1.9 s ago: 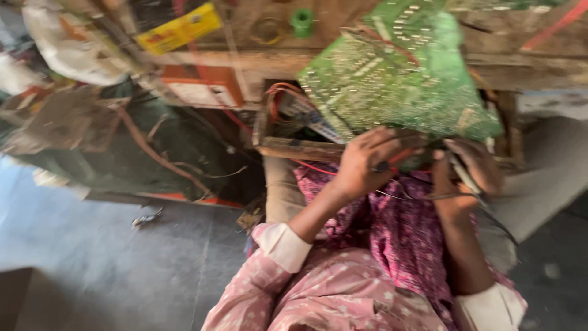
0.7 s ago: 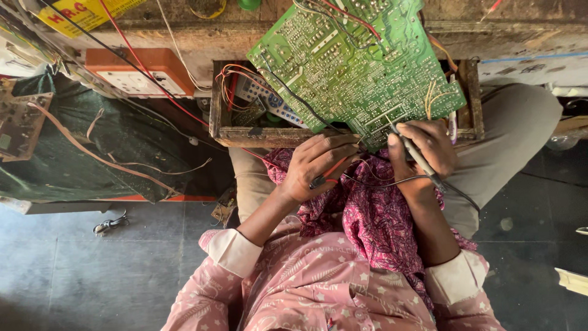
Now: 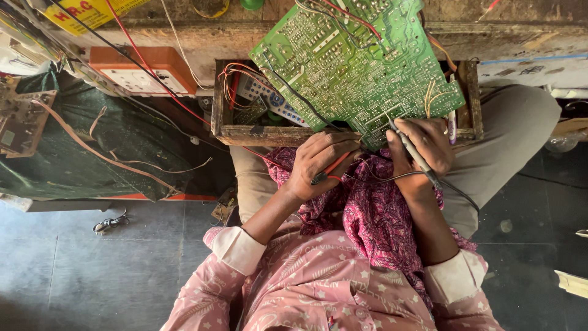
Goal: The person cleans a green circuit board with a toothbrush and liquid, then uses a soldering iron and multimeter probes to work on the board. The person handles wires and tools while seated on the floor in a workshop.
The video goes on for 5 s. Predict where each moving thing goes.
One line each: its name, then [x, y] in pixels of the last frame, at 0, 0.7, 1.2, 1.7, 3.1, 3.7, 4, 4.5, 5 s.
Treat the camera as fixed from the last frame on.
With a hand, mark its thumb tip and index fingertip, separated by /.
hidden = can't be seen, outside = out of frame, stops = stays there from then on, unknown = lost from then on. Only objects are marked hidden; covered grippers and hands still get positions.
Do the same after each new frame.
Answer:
grey-white probe with black lead: [414, 154] [414, 155] [413, 154] [409, 159] [403, 162] [421, 168] stops
right hand: [391, 130]/[399, 122] [390, 132]/[398, 126] [388, 132]/[396, 124] [379, 137]/[386, 131] [376, 140]/[381, 132] [397, 145]/[403, 139] [394, 145]/[400, 139] [390, 144]/[396, 140] [386, 143]/[392, 139]

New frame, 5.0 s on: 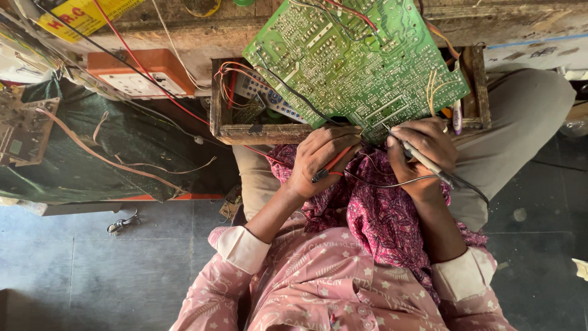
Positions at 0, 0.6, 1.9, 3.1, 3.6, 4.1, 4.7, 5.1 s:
red multimeter probe: [335, 161] [334, 162] [335, 166] [341, 169] [344, 163] [348, 157] [338, 164] [346, 166]
grey-white probe with black lead: [422, 159] [415, 163] [401, 168] [408, 168] [409, 162] [411, 154] [421, 166] [424, 163]
left hand: [355, 154]/[356, 137] [356, 154]/[357, 137] [359, 157]/[358, 140] [354, 161]/[364, 139] [351, 163]/[360, 142] [359, 152]/[369, 133] [354, 156]/[364, 139] [365, 152]/[374, 137]
right hand: [389, 136]/[396, 131] [387, 141]/[391, 135] [375, 138]/[385, 137] [378, 139]/[387, 135] [383, 137]/[390, 132] [383, 134]/[392, 129] [395, 134]/[405, 130] [399, 129]/[413, 124]

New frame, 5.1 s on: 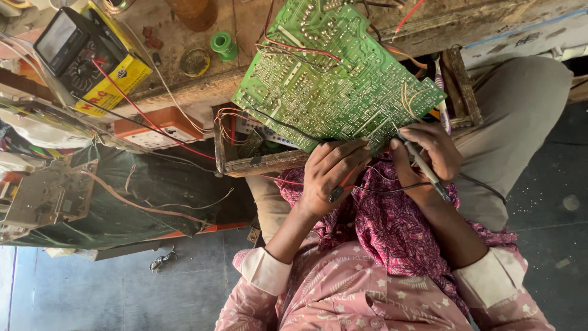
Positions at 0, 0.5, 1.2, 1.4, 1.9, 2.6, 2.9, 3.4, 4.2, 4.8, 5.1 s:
red multimeter probe: [346, 181] [350, 169] [353, 168] [358, 166] [367, 156] [356, 162] [354, 164] [355, 164] [338, 179] [341, 243] [349, 234]
grey-white probe with black lead: [424, 167] [422, 167] [419, 165] [419, 162] [431, 154] [422, 160] [422, 161] [423, 163] [425, 180] [353, 234] [358, 223]
left hand: [363, 166]/[367, 150] [363, 162]/[373, 141] [367, 160]/[374, 140] [364, 171]/[367, 145] [375, 155]/[383, 133] [365, 163]/[375, 138] [363, 165]/[374, 136] [367, 164]/[375, 138] [358, 176]/[356, 160] [361, 234]/[357, 219] [362, 226]/[358, 214]
right hand: [394, 138]/[405, 131] [391, 140]/[400, 133] [390, 140]/[398, 132] [394, 138]/[400, 131] [405, 134]/[410, 130] [395, 137]/[401, 128] [392, 137]/[399, 128] [392, 139]/[399, 130] [402, 155]/[410, 149] [369, 240]/[367, 225] [543, 181]/[532, 184]

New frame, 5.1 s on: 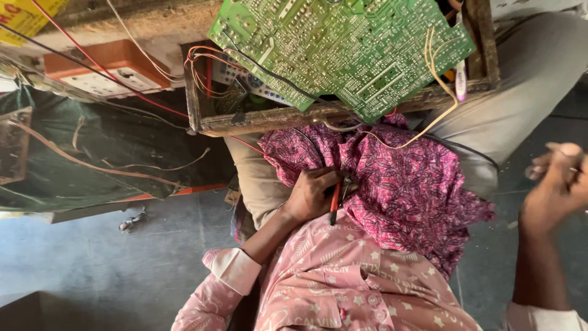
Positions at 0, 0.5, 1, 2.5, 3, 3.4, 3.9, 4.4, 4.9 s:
red multimeter probe: [335, 199] [338, 191] [339, 192] [318, 192] [321, 190] [323, 190] stops
grey-white probe with black lead: [345, 188] [349, 179] [350, 178] [328, 186] [332, 184] stops
left hand: [349, 191]/[345, 179] [354, 184]/[344, 177] [355, 184]/[346, 177] [330, 179]/[333, 167] [338, 179]/[336, 168] [340, 178]/[337, 169] stops
right hand: [533, 150]/[521, 153] [424, 175]/[421, 179] [422, 180]/[418, 182] outside outside outside outside outside outside

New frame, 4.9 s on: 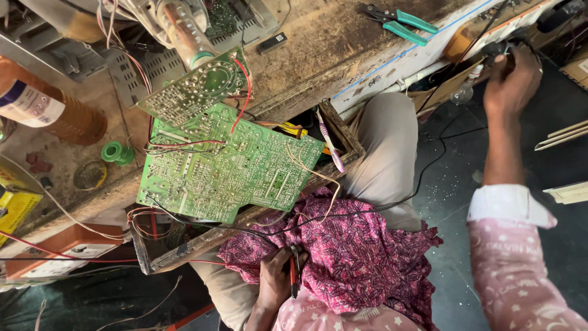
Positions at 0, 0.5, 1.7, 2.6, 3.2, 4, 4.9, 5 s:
red multimeter probe: [294, 273] [292, 273] [291, 274] hidden hidden hidden [287, 260] [287, 258]
left hand: [305, 256]/[299, 251] [304, 256]/[297, 251] [304, 256]/[297, 248] [284, 267]/[288, 254] [283, 263]/[288, 254] [285, 257]/[283, 251] [289, 252]/[284, 245] [290, 251]/[284, 243]
right hand: [500, 51]/[503, 42] [424, 206]/[406, 199] outside outside [293, 325]/[286, 324] [287, 312]/[283, 308] [290, 263]/[280, 260] [291, 261]/[281, 257]

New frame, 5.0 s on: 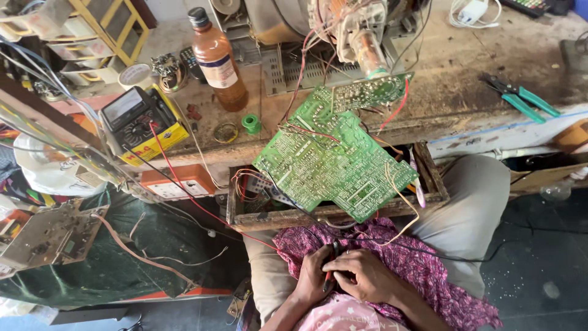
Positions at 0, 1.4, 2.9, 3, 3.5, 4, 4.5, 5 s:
red multimeter probe: [329, 275] [338, 294] [359, 292] [358, 291] [352, 290] [352, 287] [343, 303] [343, 306]
grey-white probe with black lead: hidden [349, 286] hidden hidden [342, 275] [343, 270] hidden hidden
left hand: [334, 270]/[331, 260] [348, 278]/[343, 263] [251, 247]/[249, 238] [244, 249]/[245, 242] [222, 218]/[202, 216] [219, 209]/[187, 212] [267, 231]/[253, 226] [278, 275]/[270, 281]
right hand: [336, 278]/[327, 270] [349, 262]/[343, 258] [339, 255]/[349, 241] [340, 253]/[348, 242] [342, 252]/[335, 245] [346, 254]/[333, 246] [327, 281]/[314, 266] [324, 280]/[311, 269]

